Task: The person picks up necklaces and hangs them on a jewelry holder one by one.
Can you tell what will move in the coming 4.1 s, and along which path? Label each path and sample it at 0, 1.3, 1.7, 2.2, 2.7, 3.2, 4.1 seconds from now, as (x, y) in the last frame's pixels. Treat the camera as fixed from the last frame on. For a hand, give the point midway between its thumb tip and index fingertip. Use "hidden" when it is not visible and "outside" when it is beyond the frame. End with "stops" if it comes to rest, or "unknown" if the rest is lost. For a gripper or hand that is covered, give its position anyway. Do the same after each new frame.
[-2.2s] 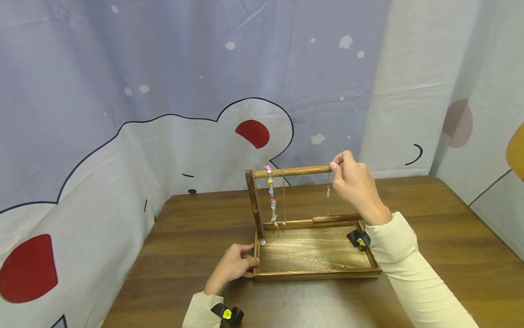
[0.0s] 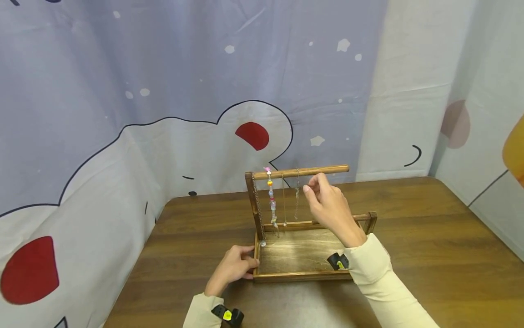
right hand: (303, 188) (323, 255) (330, 255) (329, 257) (325, 259) (318, 255) (313, 250)

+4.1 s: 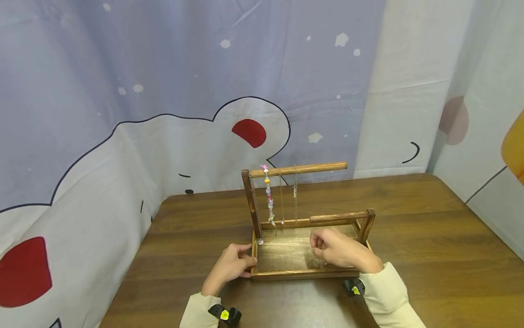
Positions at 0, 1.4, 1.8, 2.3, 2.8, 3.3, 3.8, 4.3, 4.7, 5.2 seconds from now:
fine plain chain necklace: (317, 259) (310, 249) (307, 239) (307, 228) (310, 216) (306, 212) (309, 210) (318, 206) (327, 203) (339, 199)
right hand: (311, 249) (305, 225) (306, 216) (307, 203) (306, 190) (303, 185) (308, 183) (317, 179) (325, 177) (338, 173)

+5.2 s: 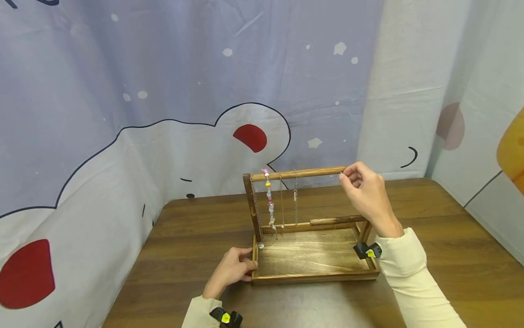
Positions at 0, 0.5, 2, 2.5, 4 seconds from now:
fine plain chain necklace: (338, 202) (348, 199) (321, 202) (311, 203) (310, 203)
right hand: (338, 176) (350, 171) (320, 169) (310, 172) (385, 215)

